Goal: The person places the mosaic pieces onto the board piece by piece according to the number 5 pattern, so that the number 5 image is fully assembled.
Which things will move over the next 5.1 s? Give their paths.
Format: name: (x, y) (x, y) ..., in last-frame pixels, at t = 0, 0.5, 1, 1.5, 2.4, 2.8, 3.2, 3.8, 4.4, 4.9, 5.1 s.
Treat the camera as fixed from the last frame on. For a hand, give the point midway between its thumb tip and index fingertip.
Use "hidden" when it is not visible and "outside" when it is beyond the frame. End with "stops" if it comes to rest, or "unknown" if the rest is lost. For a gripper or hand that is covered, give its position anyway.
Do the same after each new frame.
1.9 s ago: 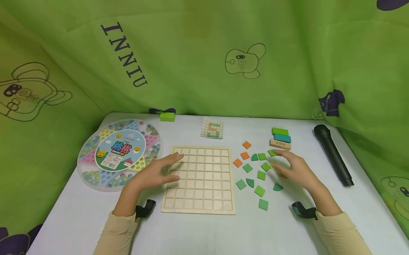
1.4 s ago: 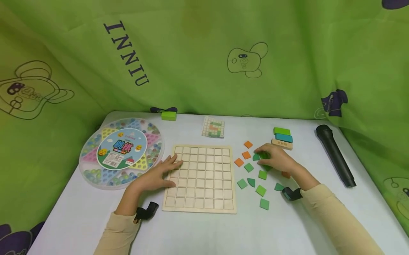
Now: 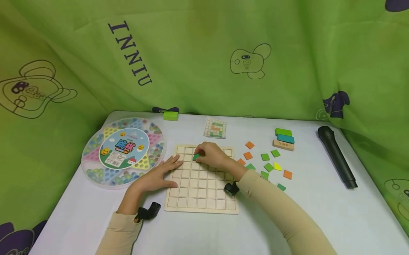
orange square tile: (248, 156) (248, 156) (248, 156) (248, 156) (221, 157) (199, 163) (195, 165) stops
right hand: (194, 158) (195, 158) (232, 151) (249, 155) (222, 158) (199, 164) (194, 166) (200, 164) (238, 161) stops

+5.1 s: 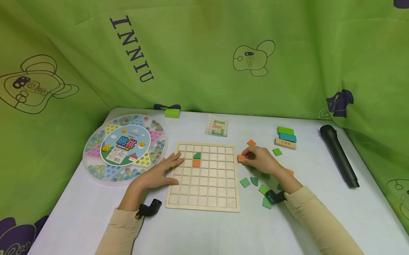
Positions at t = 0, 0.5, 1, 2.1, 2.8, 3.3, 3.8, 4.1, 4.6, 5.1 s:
orange square tile: (241, 159) (218, 169) (197, 170) stops
orange square tile: (251, 143) (251, 143) (251, 143) (251, 143) (252, 144) (235, 153) (207, 172) stops
right hand: (242, 160) (219, 171) (196, 171) (222, 157) (253, 145) (235, 155) (209, 173) (205, 174) (215, 169) (267, 167)

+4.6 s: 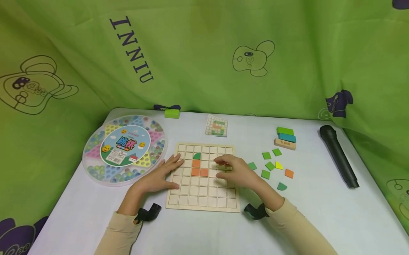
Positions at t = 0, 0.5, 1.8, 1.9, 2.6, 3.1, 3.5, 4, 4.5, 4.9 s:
orange square tile: (289, 174) hidden (280, 172) (272, 172) (217, 172) (213, 172) stops
medium green square tile: (252, 166) (252, 166) (252, 166) (252, 166) (252, 166) (252, 166) (252, 166) (252, 166) (234, 158) (209, 155)
right hand: (215, 169) (267, 168) (282, 173) (274, 174) (217, 173) (213, 174) (231, 165) (252, 166) (234, 159) (209, 156)

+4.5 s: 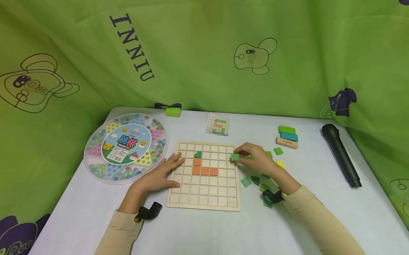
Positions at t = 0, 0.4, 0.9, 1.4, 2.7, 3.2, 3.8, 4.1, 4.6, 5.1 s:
medium green square tile: (235, 157) (210, 154) (206, 155) stops
lime green square tile: (279, 151) (279, 151) (279, 151) (279, 151) (267, 150) (227, 153) (214, 156) stops
right hand: (235, 158) (210, 155) (205, 156) (234, 146) (267, 151) (227, 154) (213, 157) (217, 153) (257, 150) (271, 154)

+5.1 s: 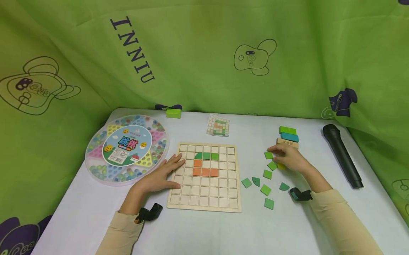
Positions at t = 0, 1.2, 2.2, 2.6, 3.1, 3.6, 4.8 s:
lime green square tile: (268, 155) (227, 158) (223, 157) stops
yellow quarter-circle tile: (281, 166) (281, 166) (281, 166) (281, 166) (281, 166) (281, 166) (222, 173)
right hand: (271, 155) (228, 157) (231, 154) (261, 155) (280, 162) (281, 166) (221, 173)

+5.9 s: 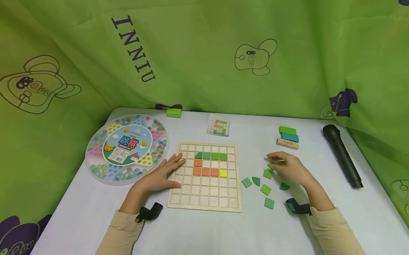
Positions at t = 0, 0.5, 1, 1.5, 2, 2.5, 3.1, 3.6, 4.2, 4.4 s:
lime green square tile: (271, 165) (272, 166) (267, 165) (231, 180) (223, 182) stops
right hand: (269, 161) (273, 166) (268, 167) (232, 181) (223, 184) (237, 178) (269, 174) (270, 175) (267, 175) (265, 176)

